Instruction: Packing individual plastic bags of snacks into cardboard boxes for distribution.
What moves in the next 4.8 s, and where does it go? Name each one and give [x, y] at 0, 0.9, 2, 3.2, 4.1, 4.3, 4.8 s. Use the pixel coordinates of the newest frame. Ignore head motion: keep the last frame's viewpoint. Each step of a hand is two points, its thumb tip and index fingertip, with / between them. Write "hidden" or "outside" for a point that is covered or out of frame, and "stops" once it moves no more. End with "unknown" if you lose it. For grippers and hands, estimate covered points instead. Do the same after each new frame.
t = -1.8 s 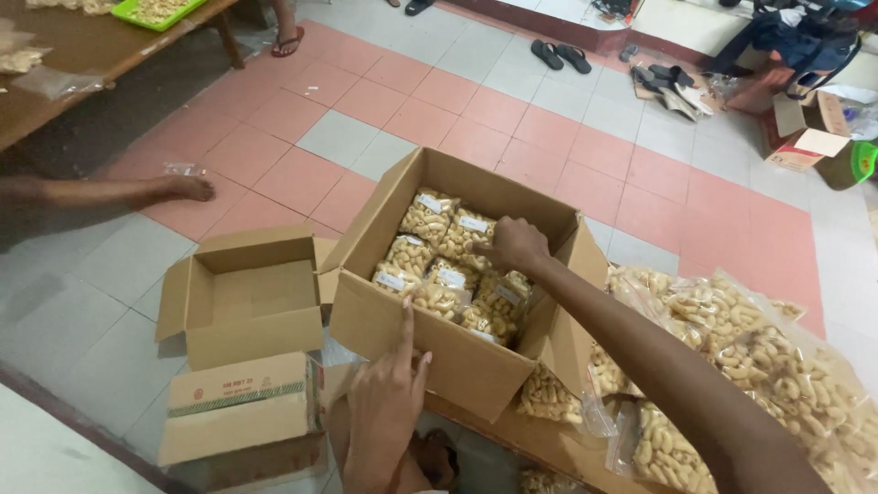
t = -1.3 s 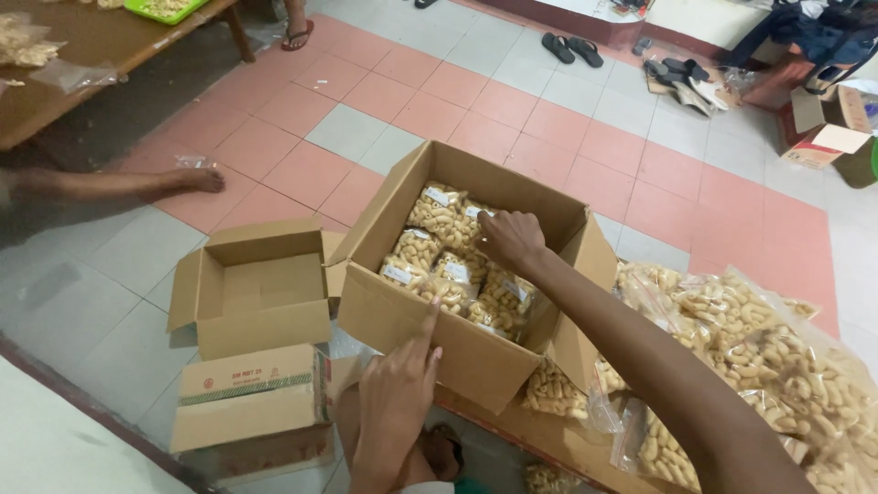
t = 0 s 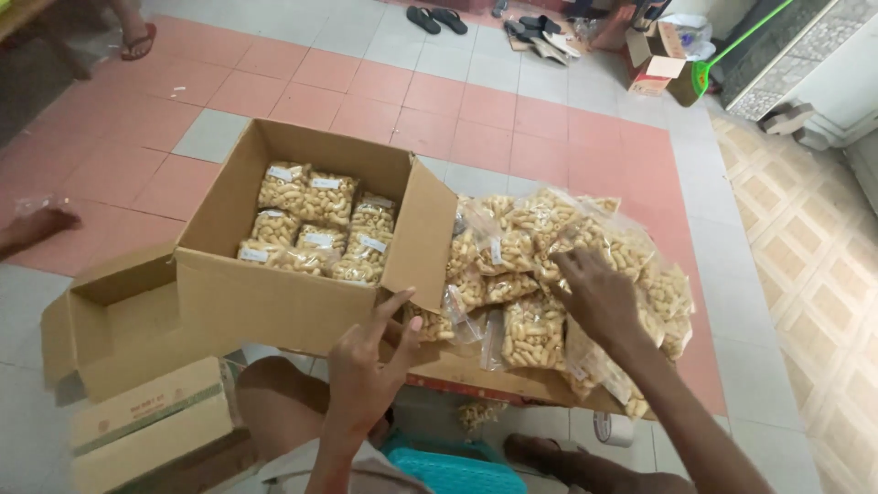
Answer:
clear labeled bag of tube snacks: [582, 263] [542, 332] [525, 408] [519, 429] [531, 440] [534, 445] [494, 412]
left hand: [417, 326]/[412, 293] [459, 333]/[487, 322] [522, 386]/[523, 377] [541, 386]/[531, 389] [543, 401]/[536, 409] [543, 412]/[547, 406] [491, 398]/[494, 380]
right hand: [548, 284]/[556, 263] [549, 350]/[561, 357] [532, 403]/[540, 375] [537, 397]/[534, 396] [535, 410]/[537, 431] [547, 409]/[563, 433] [498, 394]/[501, 397]

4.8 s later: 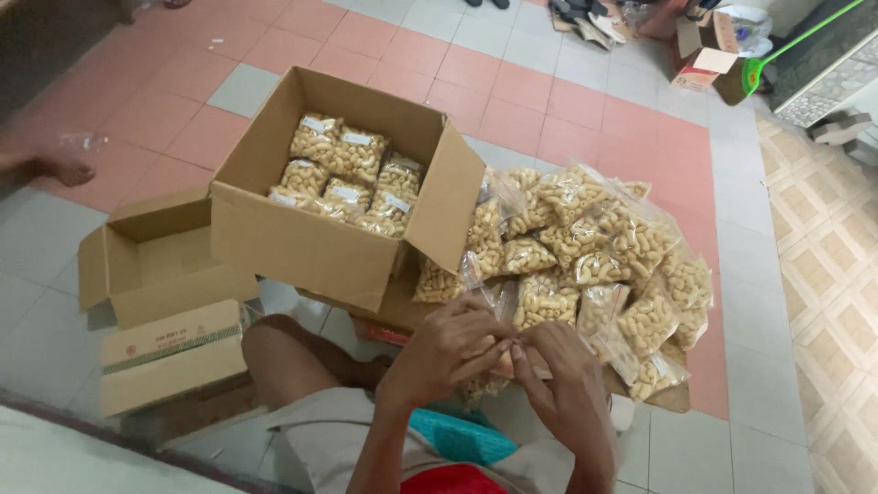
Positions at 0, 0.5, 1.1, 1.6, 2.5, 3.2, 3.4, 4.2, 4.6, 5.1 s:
clear labeled bag of tube snacks: [510, 362] [320, 353] [127, 404] [240, 365] [489, 375] [516, 387] [517, 393] [509, 402] [517, 403] [509, 395]
left hand: [510, 346]/[514, 333] [286, 318]/[306, 315] [64, 410]/[101, 381] [164, 351]/[211, 341] [486, 326]/[484, 333] [532, 351]/[519, 359] [542, 351]/[513, 368] [533, 353]/[501, 372] [542, 359]/[502, 370] [519, 344]/[486, 368]
right hand: [515, 347]/[517, 352] [311, 330]/[328, 320] [97, 383]/[118, 386] [255, 332]/[267, 333] [514, 368]/[508, 355] [535, 367]/[533, 350] [537, 368]/[530, 359] [524, 377]/[521, 385] [529, 367]/[532, 397] [521, 371]/[520, 391]

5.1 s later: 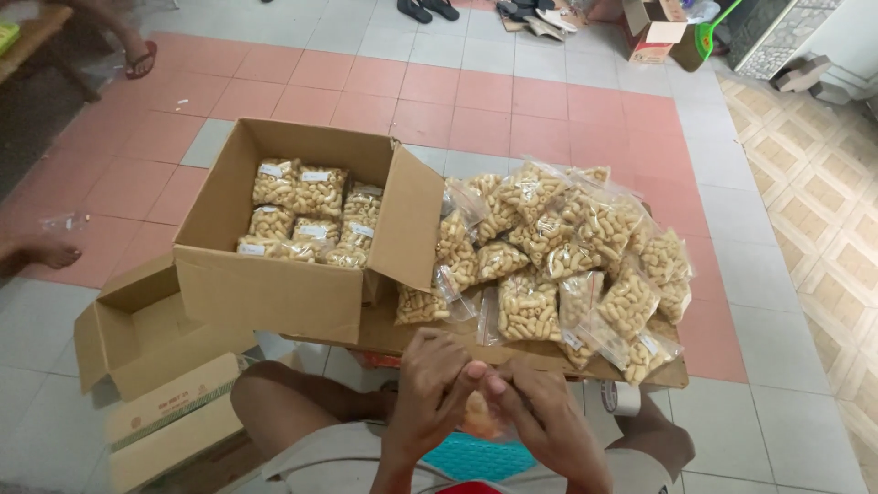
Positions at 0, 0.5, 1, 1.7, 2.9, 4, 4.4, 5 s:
clear labeled bag of tube snacks: [481, 412] [500, 418] [495, 416] [491, 416] [476, 437] [491, 428] [492, 428] [480, 437]
left hand: [478, 361]/[455, 389] [500, 378]/[484, 390] [494, 383]/[480, 391] [499, 376]/[491, 382] [478, 401]/[451, 413] [512, 389]/[481, 402] [506, 396]/[478, 406] [472, 412]/[448, 418]
right hand: [493, 385]/[498, 404] [500, 395]/[510, 404] [502, 400]/[485, 390] [503, 394]/[496, 386] [486, 416]/[517, 441] [501, 407]/[498, 399] [499, 409]/[516, 429] [516, 437]/[545, 451]

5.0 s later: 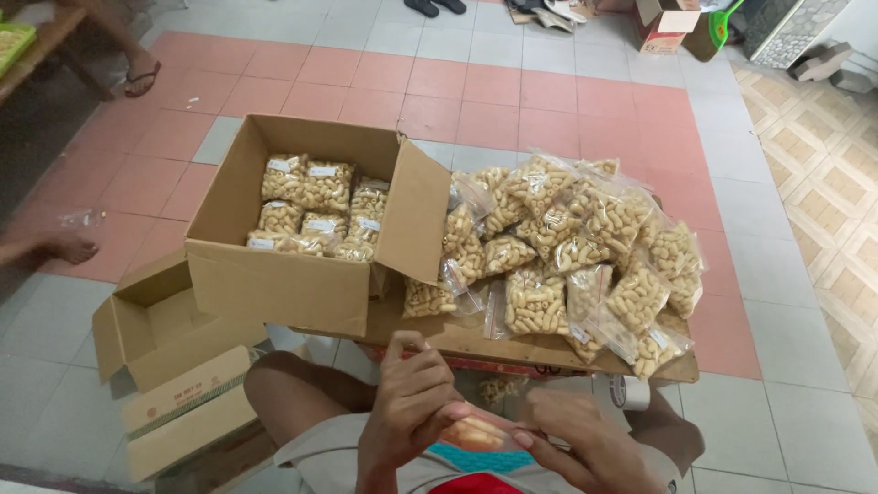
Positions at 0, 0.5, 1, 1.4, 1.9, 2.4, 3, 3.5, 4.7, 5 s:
clear labeled bag of tube snacks: [479, 431] [489, 415] [502, 415] [531, 378] [539, 369] [537, 384] [541, 376] [509, 365] [482, 331] [510, 345]
left hand: [469, 405]/[446, 411] [477, 388]/[461, 396] [474, 443]/[492, 367] [549, 411]/[530, 364] [552, 393]/[543, 337] [559, 439]/[544, 349] [559, 427]/[526, 353] [532, 403]/[479, 339] [493, 347]/[445, 312] [477, 353]/[484, 323]
right hand: [516, 431]/[545, 445] [531, 438]/[542, 378] [512, 392]/[534, 390] [551, 364]/[573, 359] [557, 340]/[591, 345] [556, 364]/[592, 370] [534, 323]/[565, 331] [492, 330]/[520, 346] [547, 356]/[501, 308] [557, 393]/[530, 325]

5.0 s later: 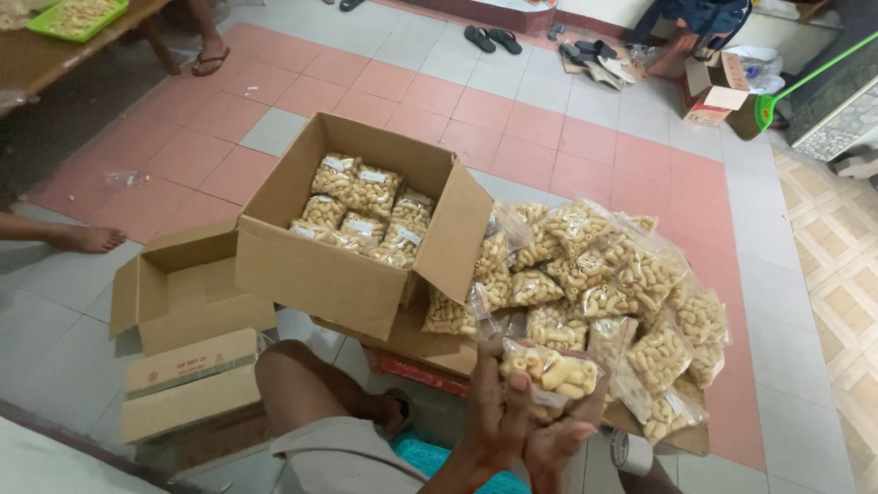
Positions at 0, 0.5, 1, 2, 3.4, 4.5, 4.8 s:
clear labeled bag of tube snacks: [549, 375] [541, 348] [527, 351] [548, 366] [552, 368] [543, 374] [539, 367]
left hand: [518, 375]/[524, 349] [519, 330]/[518, 340] [495, 328]/[499, 312] [516, 441]/[525, 325] [534, 364]/[542, 323] [536, 368]/[533, 350] [522, 356]/[528, 343]
right hand: [593, 430]/[567, 360] [579, 375]/[581, 311] [562, 372]/[556, 317] [591, 344]/[553, 339] [557, 383]/[599, 377] [543, 391]/[580, 388] [549, 396]/[547, 343]

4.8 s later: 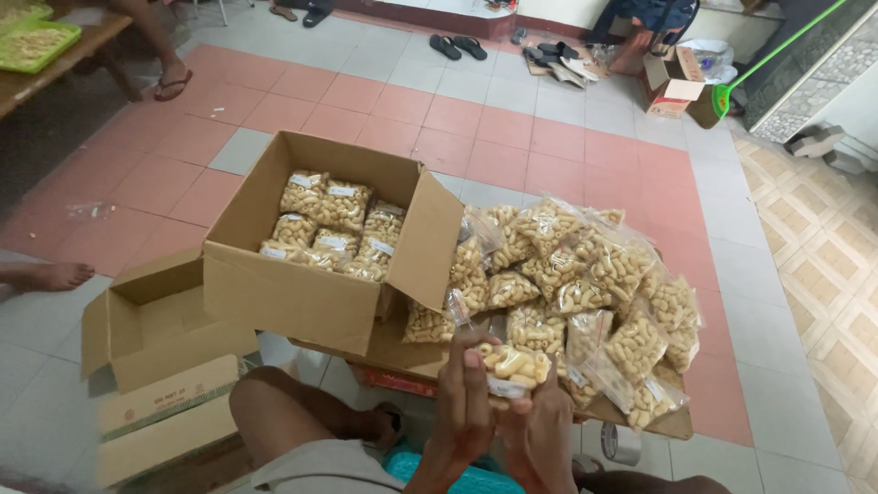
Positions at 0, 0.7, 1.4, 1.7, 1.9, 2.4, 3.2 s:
clear labeled bag of tube snacks: [512, 372] [525, 372] [528, 387] [528, 385] [527, 385] [527, 366] [456, 361]
left hand: [491, 363]/[499, 348] [508, 351]/[516, 347] [495, 443]/[504, 335] [502, 445]/[512, 333] [500, 439]/[512, 332] [520, 356]/[509, 329] [434, 327]/[441, 316]
right hand: [523, 400]/[522, 345] [553, 365]/[526, 365] [564, 360]/[517, 368] [566, 356]/[520, 352] [565, 355]/[520, 354] [559, 362]/[540, 394] [454, 399]/[485, 408]

